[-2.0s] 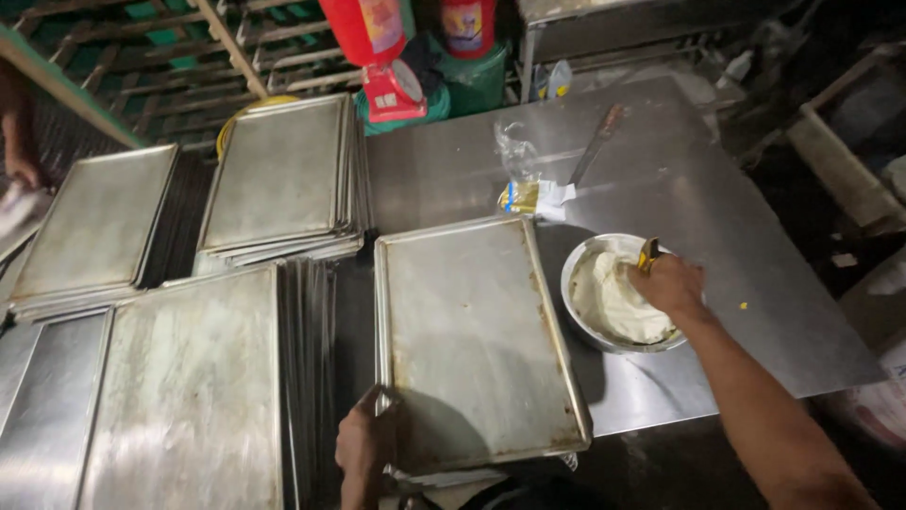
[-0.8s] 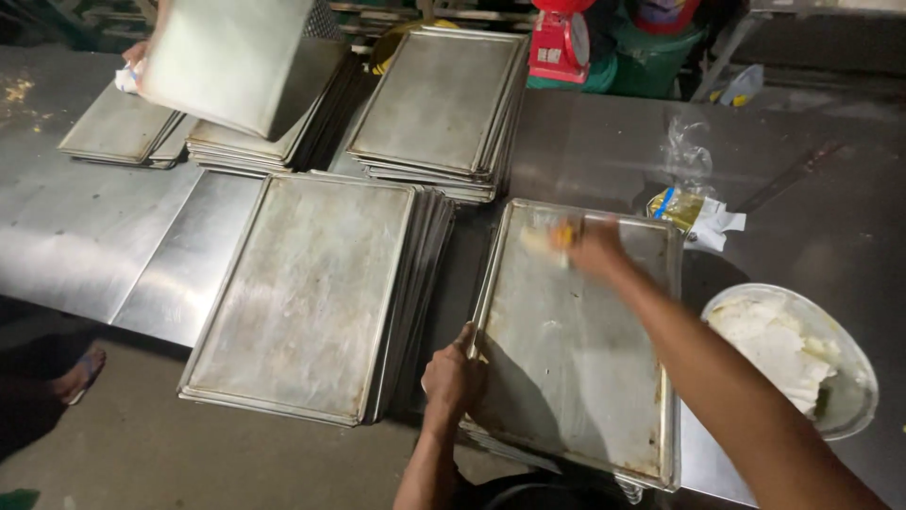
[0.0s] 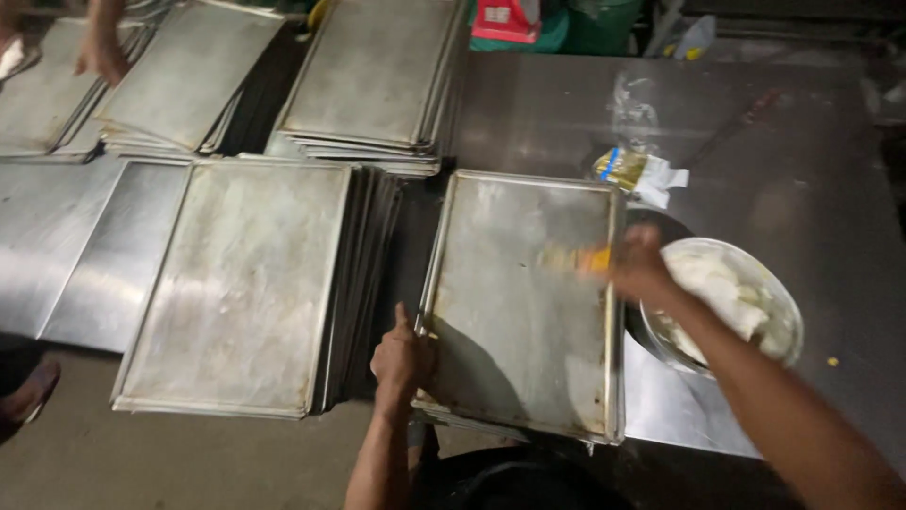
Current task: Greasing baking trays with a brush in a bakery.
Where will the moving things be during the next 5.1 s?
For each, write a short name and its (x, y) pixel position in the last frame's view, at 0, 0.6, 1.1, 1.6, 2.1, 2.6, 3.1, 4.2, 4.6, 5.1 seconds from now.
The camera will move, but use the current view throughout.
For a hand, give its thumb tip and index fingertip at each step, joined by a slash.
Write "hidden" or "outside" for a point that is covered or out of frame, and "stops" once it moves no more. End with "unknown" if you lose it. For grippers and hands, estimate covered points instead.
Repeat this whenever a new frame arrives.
yellow-handled brush: (589, 261) (596, 368) (580, 369) (675, 361) (726, 299) (551, 270) (488, 230) (588, 258) (569, 413) (559, 399)
metal baking tray with brown-stained edges: (521, 300) (488, 289) (257, 287) (235, 289) stops
metal baking tray: hidden hidden (521, 306) (521, 306) (521, 306) (521, 306) (521, 306) (521, 306) (503, 304) (327, 276)
left hand: (431, 337)/(398, 303) (390, 307)/(390, 309) (146, 345)/(153, 320) (221, 317)/(236, 283) (423, 332)/(419, 310) (426, 327)/(417, 300) (423, 323)/(422, 293) (419, 316)/(410, 304) (409, 319)/(400, 321) (219, 284)/(220, 267)
right hand: (592, 274)/(593, 256) (581, 370)/(583, 361) (597, 361)/(583, 350) (681, 352)/(682, 358) (716, 292)/(736, 318) (545, 277)/(557, 284) (481, 244)/(487, 235) (595, 274)/(594, 254) (565, 422)/(566, 412) (552, 394)/(553, 390)

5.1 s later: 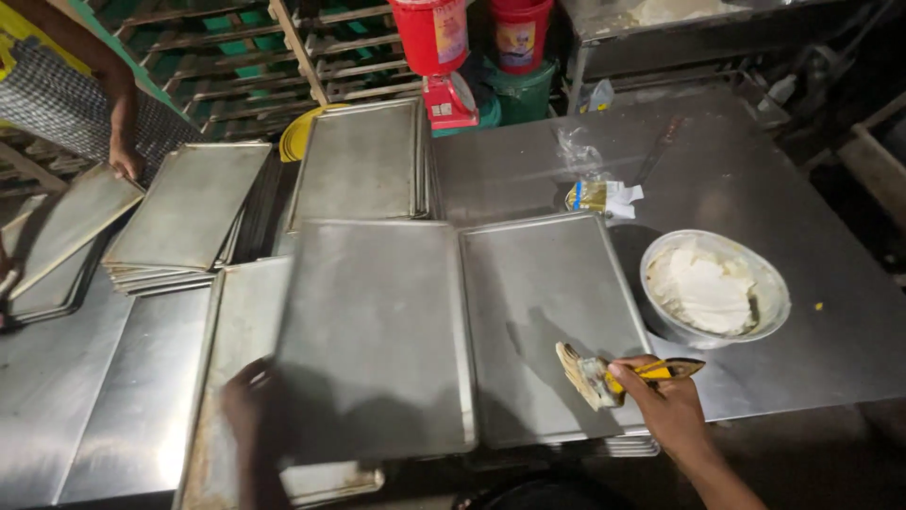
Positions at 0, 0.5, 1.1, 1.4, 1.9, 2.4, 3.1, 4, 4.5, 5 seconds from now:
yellow-handled brush: (623, 375) (628, 370) (719, 297) (711, 253) (541, 310) (491, 263) (542, 263) (622, 368) (543, 334) (359, 377)
metal baking tray: (371, 340) (282, 381) stops
metal baking tray: (555, 326) (555, 326) (555, 326) (555, 326) (555, 326) (555, 326) (555, 326) (545, 338) (483, 345) (305, 389)
left hand: (268, 378)/(264, 362) (214, 411)/(208, 390) (464, 368)/(460, 358) (468, 380)/(458, 348) (469, 375)/(454, 350) (464, 378)/(457, 349) (459, 375)/(456, 342) (452, 362)/(451, 369) (378, 381)/(383, 374) (190, 450)/(192, 416)
right hand: (616, 372)/(613, 371) (624, 360)/(625, 364) (703, 291)/(709, 304) (699, 251)/(723, 265) (540, 315)/(541, 315) (487, 281)/(492, 276) (540, 271)/(545, 268) (625, 384)/(617, 378) (545, 346)/(541, 327) (353, 394)/(363, 361)

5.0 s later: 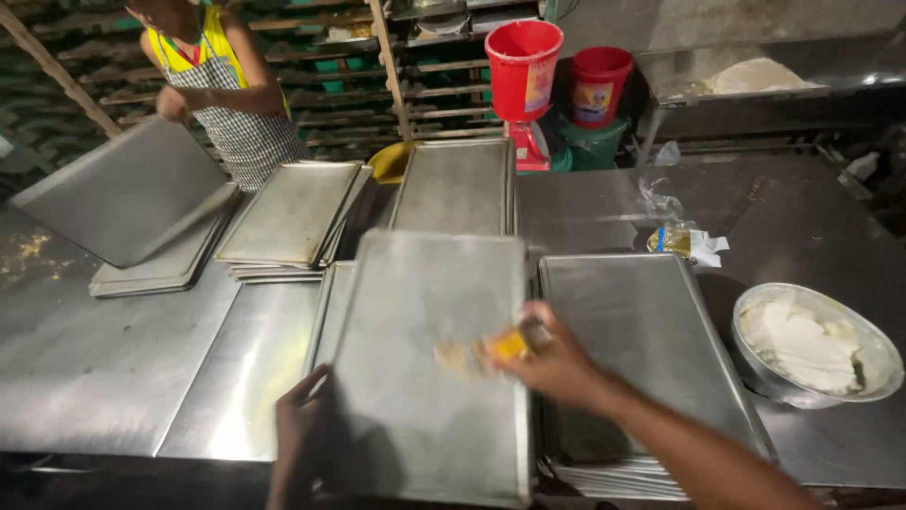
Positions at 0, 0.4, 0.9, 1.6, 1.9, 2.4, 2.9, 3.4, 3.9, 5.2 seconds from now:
yellow-handled brush: (500, 348) (655, 419) (721, 420) (802, 306) (647, 333) (578, 289) (669, 433) (667, 283) (735, 417) (844, 314)
metal baking tray: (428, 361) (404, 357) (404, 357) (404, 357) (404, 357) (404, 357) (404, 357) (404, 357) (404, 357) hidden
metal baking tray: (640, 354) (640, 354) (640, 354) (640, 354) (640, 354) (640, 354) (640, 354) (640, 354) (617, 340) (415, 351)
left hand: (322, 396)/(323, 369) (315, 378)/(302, 362) (553, 398)/(546, 412) (562, 389)/(544, 369) (560, 388)/(542, 362) (560, 387)/(547, 357) (563, 387)/(547, 359) (558, 394)/(536, 364) (532, 378)/(525, 375) (549, 396)/(539, 381)
right hand: (495, 361)/(503, 336) (652, 410)/(649, 411) (725, 408)/(722, 415) (787, 321)/(814, 337) (648, 341)/(648, 336) (579, 303)/(582, 300) (658, 425)/(650, 418) (673, 295)/(669, 287) (723, 426)/(721, 420) (836, 299)/(852, 323)

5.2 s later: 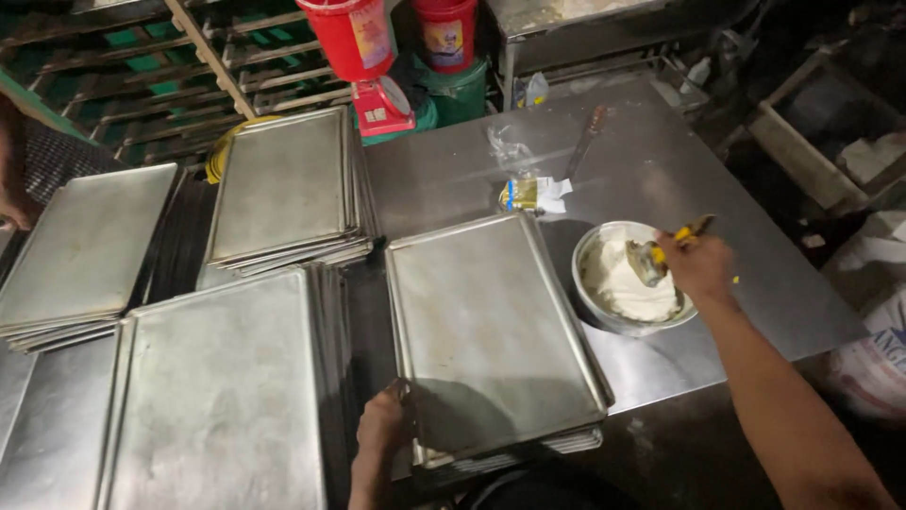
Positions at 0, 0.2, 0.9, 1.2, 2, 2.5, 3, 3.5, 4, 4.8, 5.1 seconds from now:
yellow-handled brush: (665, 251) (646, 249) (472, 359) (436, 258) (495, 221) (572, 415) (539, 258) (413, 311) (563, 357) (508, 249) (398, 252)
metal baking tray: (488, 334) (488, 334) (488, 334) (488, 334) (488, 334) (488, 334) (464, 323) (304, 391) (232, 416) stops
left hand: (410, 399)/(403, 382) (423, 395)/(406, 370) (417, 389)/(403, 363) (407, 375)/(406, 362) (413, 376)/(407, 365) (406, 385)/(400, 390) (374, 368)/(376, 364) (155, 451)/(182, 423) (219, 425)/(223, 402) (412, 393)/(410, 386) (406, 396)/(407, 385)
right hand: (657, 238)/(674, 258) (635, 244)/(658, 255) (470, 344)/(487, 346) (432, 269)/(440, 268) (490, 226)/(500, 227) (569, 424)/(564, 418) (539, 246)/(539, 255) (414, 298)/(414, 299) (570, 343)/(568, 345) (528, 240)/(514, 244) (423, 229)/(413, 226)

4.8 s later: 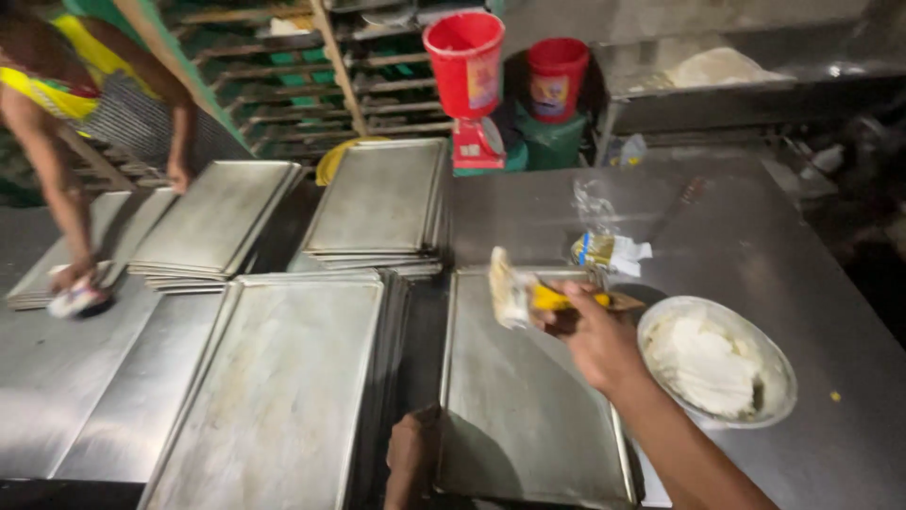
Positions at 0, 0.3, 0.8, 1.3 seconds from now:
yellow-handled brush: (552, 297) (444, 281) (398, 274) (387, 281)
right hand: (573, 293)/(558, 294) (471, 264)/(463, 260) (421, 273)/(416, 264) (409, 280)/(405, 272)

